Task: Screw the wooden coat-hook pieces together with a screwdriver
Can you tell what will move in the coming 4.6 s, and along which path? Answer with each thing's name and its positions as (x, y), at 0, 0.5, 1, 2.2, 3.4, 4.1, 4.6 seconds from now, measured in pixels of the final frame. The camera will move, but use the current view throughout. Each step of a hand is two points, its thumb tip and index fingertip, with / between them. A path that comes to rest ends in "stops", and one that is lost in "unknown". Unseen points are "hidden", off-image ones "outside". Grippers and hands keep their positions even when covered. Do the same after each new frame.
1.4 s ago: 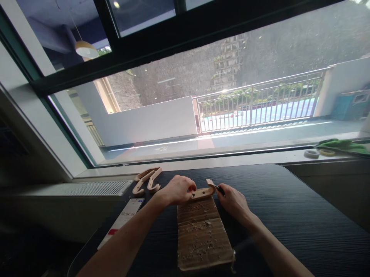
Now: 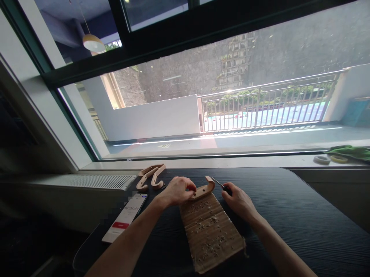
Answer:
black-handled screwdriver: (224, 187) (224, 187) (223, 188) (225, 181) (202, 169) stops
right hand: (224, 190)/(223, 187) (222, 190)/(221, 192) (221, 191)/(220, 193) (226, 186)/(223, 182) (200, 167)/(200, 165) stops

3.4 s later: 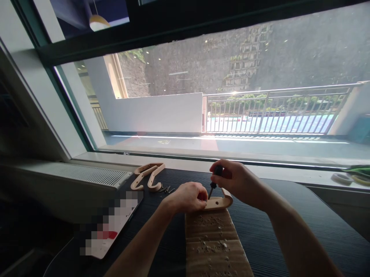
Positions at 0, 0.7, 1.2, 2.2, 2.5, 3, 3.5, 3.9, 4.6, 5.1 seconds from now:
black-handled screwdriver: (214, 181) (211, 182) (211, 183) (209, 182) (207, 184) stops
right hand: (212, 177)/(211, 174) (209, 180)/(207, 177) (209, 178)/(208, 176) (208, 179)/(203, 170) (209, 179)/(200, 170) (205, 179)/(199, 170) (206, 179)/(200, 169) (206, 179)/(197, 169) stops

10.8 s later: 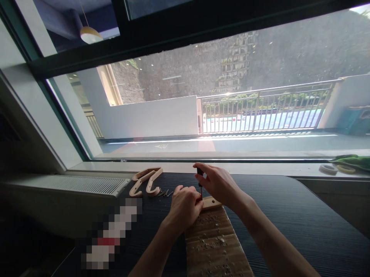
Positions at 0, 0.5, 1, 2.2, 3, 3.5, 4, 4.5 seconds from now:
right hand: (198, 175)/(193, 167) (199, 177)/(193, 165) (202, 172)/(198, 161) (199, 178)/(196, 167) stops

